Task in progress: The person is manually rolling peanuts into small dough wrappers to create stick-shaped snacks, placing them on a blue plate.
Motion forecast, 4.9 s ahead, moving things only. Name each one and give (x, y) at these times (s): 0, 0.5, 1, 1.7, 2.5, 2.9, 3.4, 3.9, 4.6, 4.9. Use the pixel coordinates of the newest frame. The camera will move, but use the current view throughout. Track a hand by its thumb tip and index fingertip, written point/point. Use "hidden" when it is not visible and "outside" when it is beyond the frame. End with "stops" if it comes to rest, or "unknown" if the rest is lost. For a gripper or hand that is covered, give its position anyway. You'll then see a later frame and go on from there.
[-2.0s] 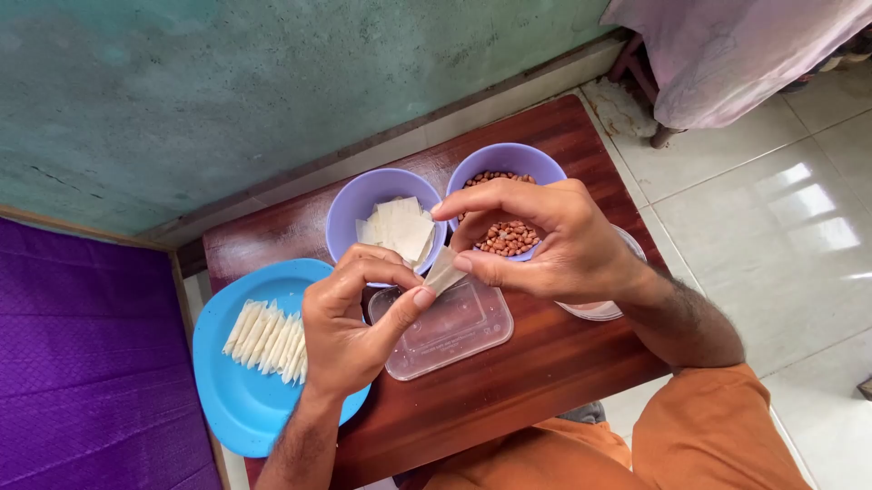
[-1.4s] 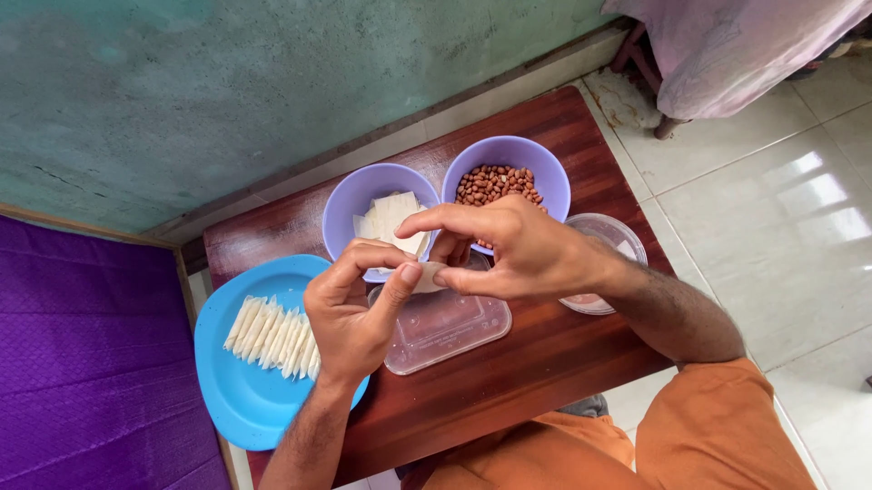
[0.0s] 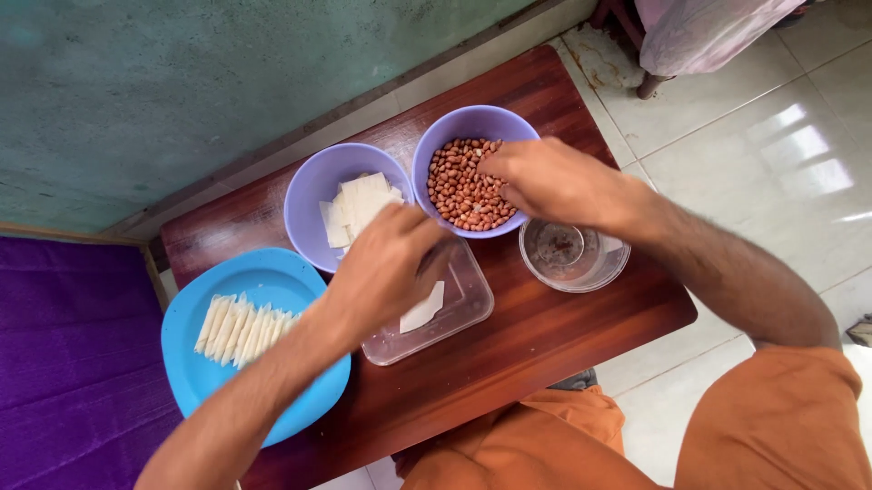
left hand: (450, 249)/(449, 240) (448, 187)/(451, 175) (447, 161)/(454, 146) (444, 157)/(457, 137) (455, 170)/(454, 163) (449, 168)/(455, 145) (464, 176)/(461, 171) (469, 166)/(463, 159) (460, 189)/(458, 181) (472, 181)/(464, 168)
right hand: (513, 189)/(488, 179) (498, 177)/(486, 171) (508, 157)/(500, 159) (506, 146)/(493, 141) (508, 149)/(505, 151) (508, 153)/(505, 154) (506, 161)/(502, 160) (500, 164)/(496, 162) (504, 169)/(502, 162) (502, 172)/(501, 160)

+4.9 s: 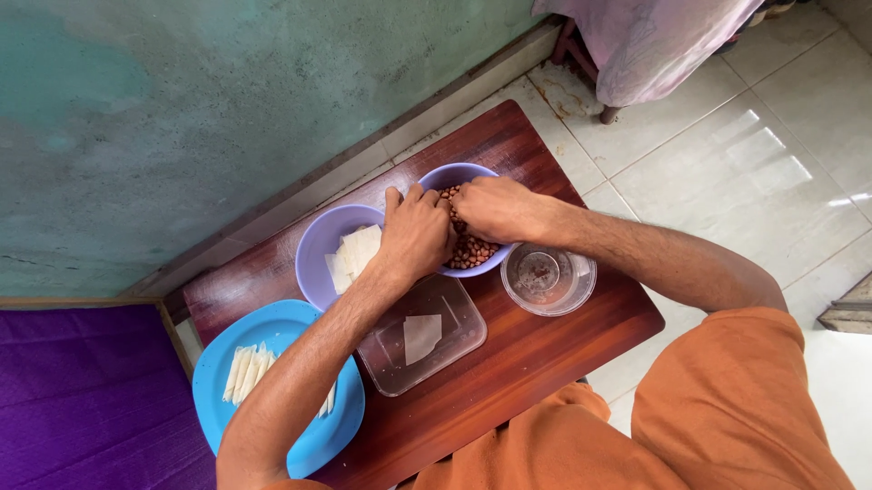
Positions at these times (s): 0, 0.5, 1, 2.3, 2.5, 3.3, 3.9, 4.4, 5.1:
left hand: (446, 225)/(439, 214) (447, 224)/(434, 216) (435, 236)/(433, 224) (455, 232)/(449, 227) (457, 234)/(455, 227) (416, 257)/(415, 248) (421, 368)/(414, 356) (416, 365)/(411, 363) (416, 362)/(415, 361)
right hand: (472, 215)/(470, 204) (484, 200)/(485, 197) (481, 207)/(474, 218) (476, 226)/(478, 223) (474, 221)/(479, 218) (469, 244)/(474, 233) (441, 254)/(445, 255) (434, 352)/(419, 350) (425, 356)/(421, 351)

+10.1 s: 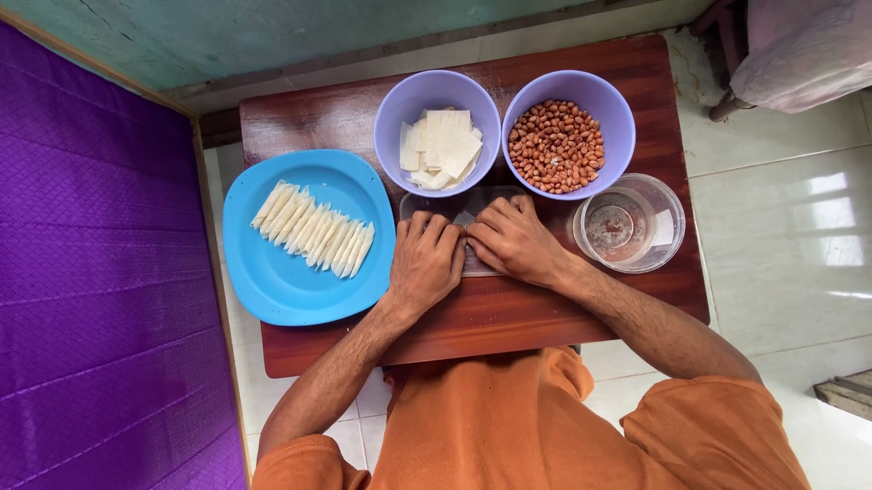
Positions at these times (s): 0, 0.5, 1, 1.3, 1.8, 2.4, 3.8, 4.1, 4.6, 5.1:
thin white dough wrapper: (463, 222) (465, 222) (463, 219) (462, 218) (463, 215) (483, 203) (492, 157) (483, 146) (473, 160) (471, 209)
left hand: (461, 236)/(459, 234) (461, 236)/(459, 234) (461, 233)/(460, 230) (459, 233)/(458, 229) (460, 228)/(459, 224) (460, 219)/(445, 223) (513, 182)/(505, 148) (503, 166)/(485, 127) (483, 175)/(459, 139) (463, 232)/(461, 223)
right hand: (470, 236)/(472, 232) (470, 237)/(474, 235) (471, 232)/(471, 229) (473, 228)/(471, 226) (473, 226)/(469, 221) (500, 197)/(499, 191) (521, 156)/(523, 155) (520, 146)/(516, 146) (497, 169)/(497, 166) (488, 213)/(489, 208)

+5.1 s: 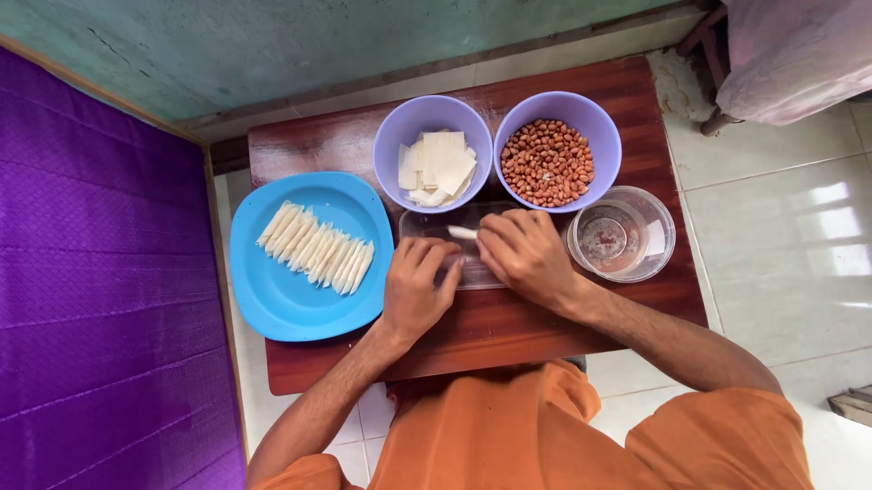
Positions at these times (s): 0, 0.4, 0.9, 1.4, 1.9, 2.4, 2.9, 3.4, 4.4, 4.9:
thin white dough wrapper: (465, 234) (458, 254) (464, 256) (464, 257) (467, 260) (468, 264) (474, 256) (483, 245) (485, 241) (507, 202)
left hand: (458, 257)/(456, 249) (462, 271)/(460, 264) (460, 267)/(459, 262) (461, 269)/(460, 265) (462, 270)/(461, 264) (461, 267)/(463, 257) (469, 266)/(479, 261) (469, 244)/(459, 208) (506, 247)/(502, 230) (510, 213)/(478, 166)
right hand: (481, 238)/(482, 232) (468, 255)/(470, 253) (474, 266)/(476, 264) (473, 265)/(475, 264) (474, 265)/(475, 262) (475, 263)/(478, 260) (484, 267)/(483, 276) (485, 255)/(478, 234) (507, 242)/(499, 248) (574, 255)/(605, 221)

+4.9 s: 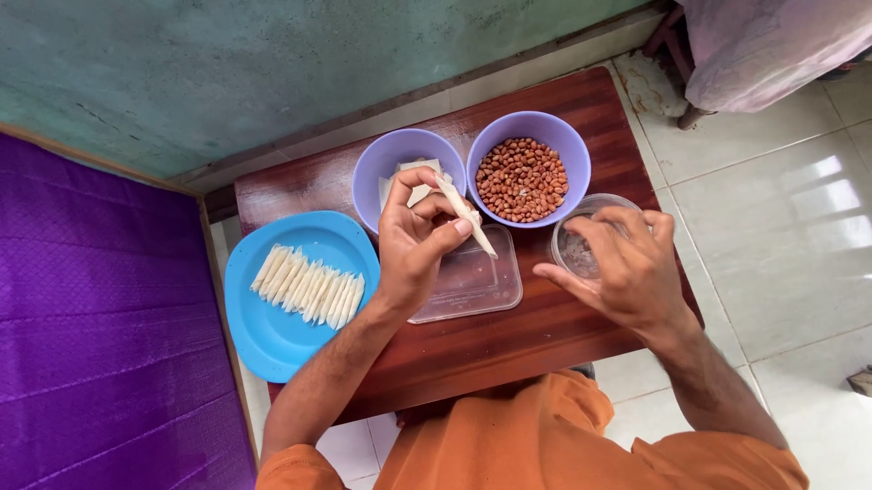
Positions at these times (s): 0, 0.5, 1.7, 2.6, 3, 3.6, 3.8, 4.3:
thin white dough wrapper: (466, 215) (497, 209) (496, 217) (411, 254) (388, 251) (380, 250) (376, 249) (390, 252)
left hand: (468, 225)/(435, 184) (501, 218)/(467, 178) (499, 228)/(466, 190) (417, 264)/(380, 241) (396, 258)/(360, 246) (387, 257)/(353, 250) (384, 254)/(349, 247) (398, 262)/(368, 253)
right hand: (544, 259)/(568, 222) (557, 281)/(583, 241) (595, 236)/(594, 235) (451, 252)/(429, 243) (417, 259)/(390, 243) (415, 242)/(389, 236) (430, 235)/(412, 236) (416, 253)/(385, 241)

